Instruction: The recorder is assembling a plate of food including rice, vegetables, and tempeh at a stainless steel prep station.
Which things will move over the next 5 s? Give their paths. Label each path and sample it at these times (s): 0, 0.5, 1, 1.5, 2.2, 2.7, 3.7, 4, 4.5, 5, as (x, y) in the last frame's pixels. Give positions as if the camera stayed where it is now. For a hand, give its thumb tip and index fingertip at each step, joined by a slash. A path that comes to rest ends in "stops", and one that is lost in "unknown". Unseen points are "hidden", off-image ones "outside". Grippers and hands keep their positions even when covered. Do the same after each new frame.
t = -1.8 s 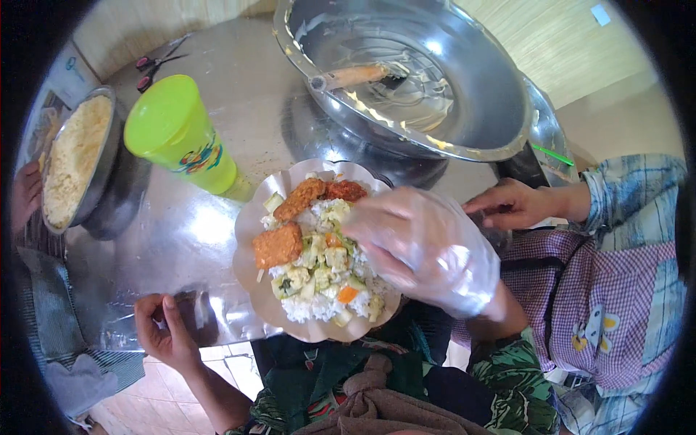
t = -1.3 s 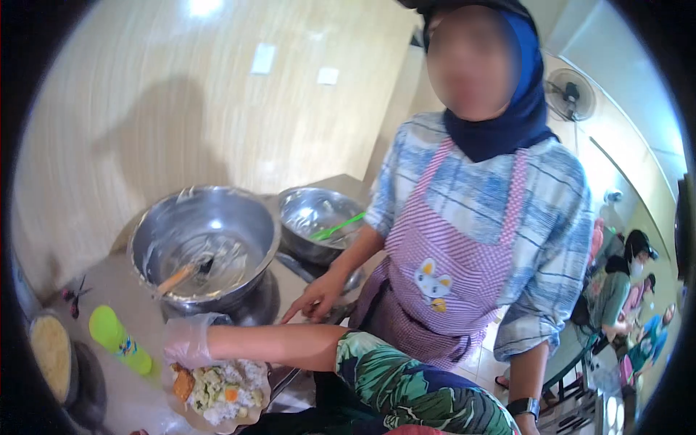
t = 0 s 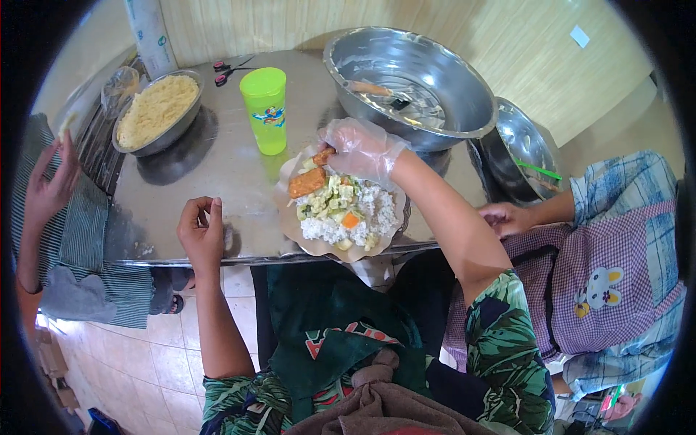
right hand: (330, 158)/(325, 150) (332, 160)/(327, 150) (327, 164)/(321, 155) (329, 164)/(318, 153) (332, 164)/(324, 157) (382, 189)/(374, 182) (329, 186)/(335, 174) (331, 190)/(332, 178) (348, 166)/(345, 162) (371, 214)/(370, 183)

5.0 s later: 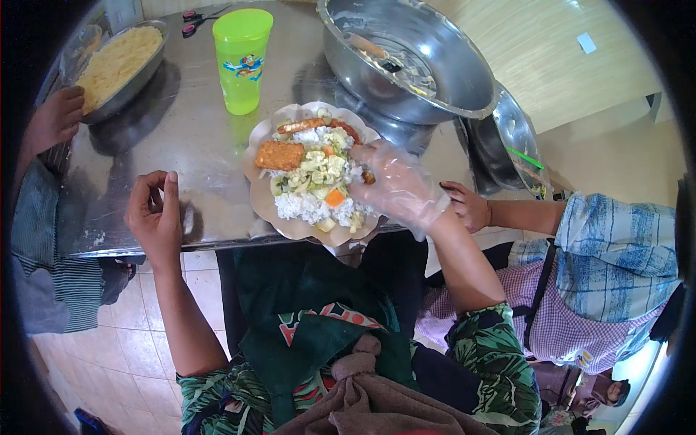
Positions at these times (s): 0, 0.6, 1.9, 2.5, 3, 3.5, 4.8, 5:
right hand: (357, 188)/(357, 153) (368, 183)/(356, 151) (383, 165)/(374, 153) (379, 172)/(361, 152) (370, 180)/(358, 157) (377, 168)/(371, 158) (361, 172)/(366, 164) (354, 164)/(358, 158)

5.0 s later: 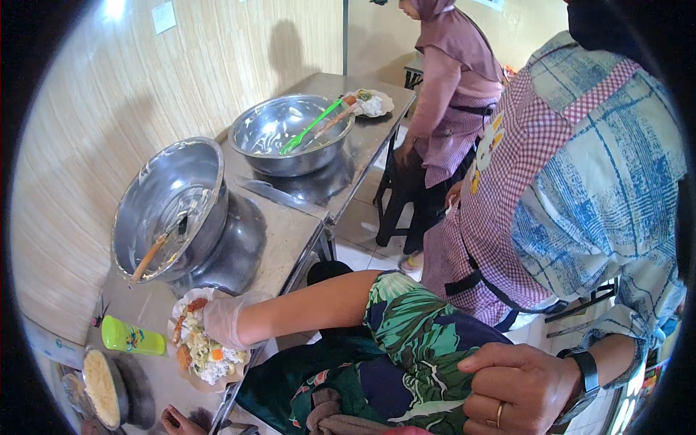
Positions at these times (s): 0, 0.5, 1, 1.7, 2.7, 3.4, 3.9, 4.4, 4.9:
left hand: (167, 407)/(170, 410) (163, 401)/(162, 403) (173, 408)/(176, 411) (171, 408)/(175, 412) (182, 419)/(186, 424) (179, 418)/(184, 424) (168, 401)/(166, 405) (217, 307)/(220, 292) (212, 302)/(213, 289)
right hand: (221, 313)/(222, 305) (216, 321)/(216, 317) (223, 332)/(226, 331) (207, 311)/(203, 309) (160, 339)/(146, 337) (200, 336)/(185, 337) (235, 356)/(209, 351) (247, 360)/(225, 355) (249, 360)/(222, 357)

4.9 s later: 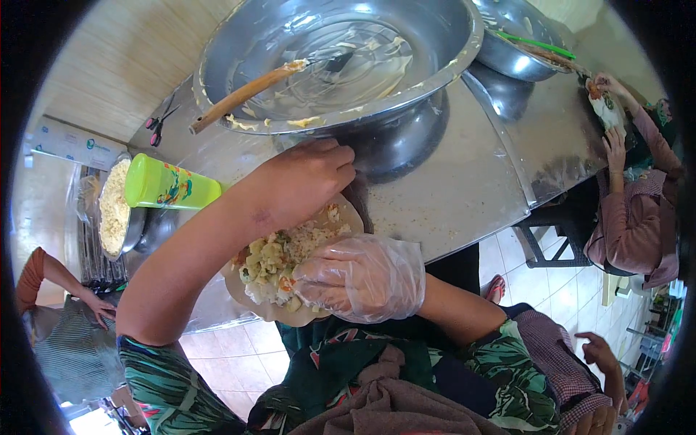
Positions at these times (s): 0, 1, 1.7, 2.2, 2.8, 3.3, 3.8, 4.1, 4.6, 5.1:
left hand: (322, 196)/(334, 181) (321, 183)/(347, 167) (245, 281)/(231, 275) (233, 269)/(222, 264) (246, 278)/(230, 262) (245, 277)/(228, 264) (247, 281)/(228, 265) stops
right hand: (329, 305)/(298, 290) (344, 255)/(326, 245) (282, 263)/(268, 244) (305, 243)/(296, 191) (338, 246)/(315, 223) (339, 260)/(331, 238) (336, 222)/(334, 202) (328, 229)/(323, 213) (347, 263)/(335, 222) (325, 251)/(309, 217)

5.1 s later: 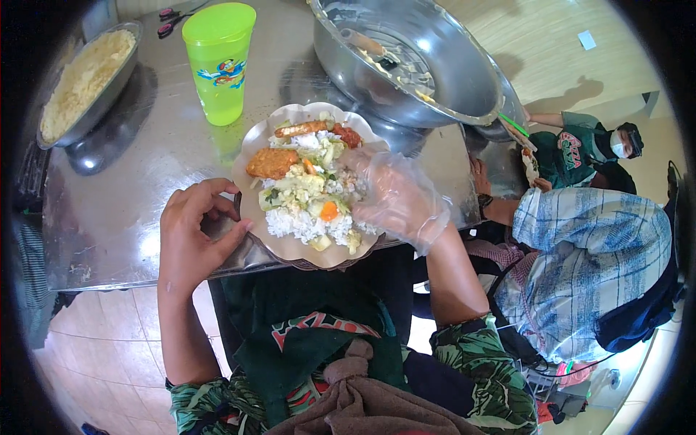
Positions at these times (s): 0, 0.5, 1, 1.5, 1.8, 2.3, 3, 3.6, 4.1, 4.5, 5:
left hand: (242, 225)/(233, 192) (244, 225)/(235, 192) (243, 222)/(234, 191) (244, 223)/(233, 194) (241, 221)/(232, 193) (237, 215)/(229, 189) (237, 213)/(227, 189) (230, 208)/(220, 190) (234, 211)/(225, 192) (231, 215)/(223, 193) (225, 209)/(221, 191)
right hand: (355, 198)/(350, 164) (356, 211)/(348, 168) (374, 208)/(364, 171) (354, 205)/(345, 166) (360, 177)/(361, 159) (368, 184)/(359, 157) (357, 155)/(357, 148) (307, 120)/(293, 108) (319, 133)/(316, 122) (330, 131)/(324, 120) (337, 163)/(320, 146)

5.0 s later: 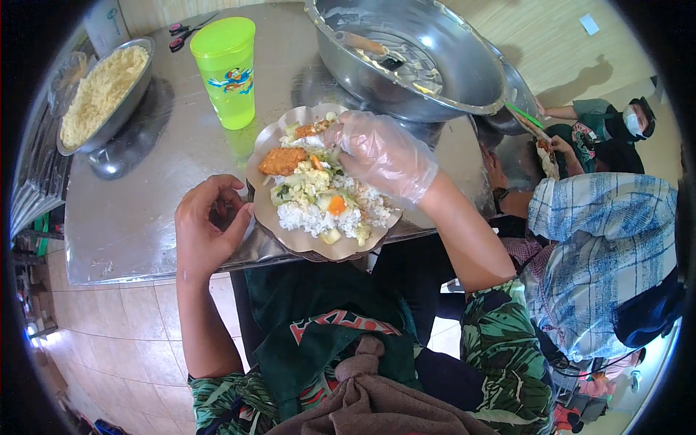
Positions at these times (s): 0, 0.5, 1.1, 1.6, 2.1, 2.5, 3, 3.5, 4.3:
right hand: (347, 159)/(329, 143) (368, 189)/(352, 161) (372, 188)/(360, 164) (374, 175)/(368, 155) (382, 177)/(365, 154) (394, 167)/(381, 152) (369, 187)/(357, 165) (368, 195)/(349, 161) (357, 204)/(358, 198)

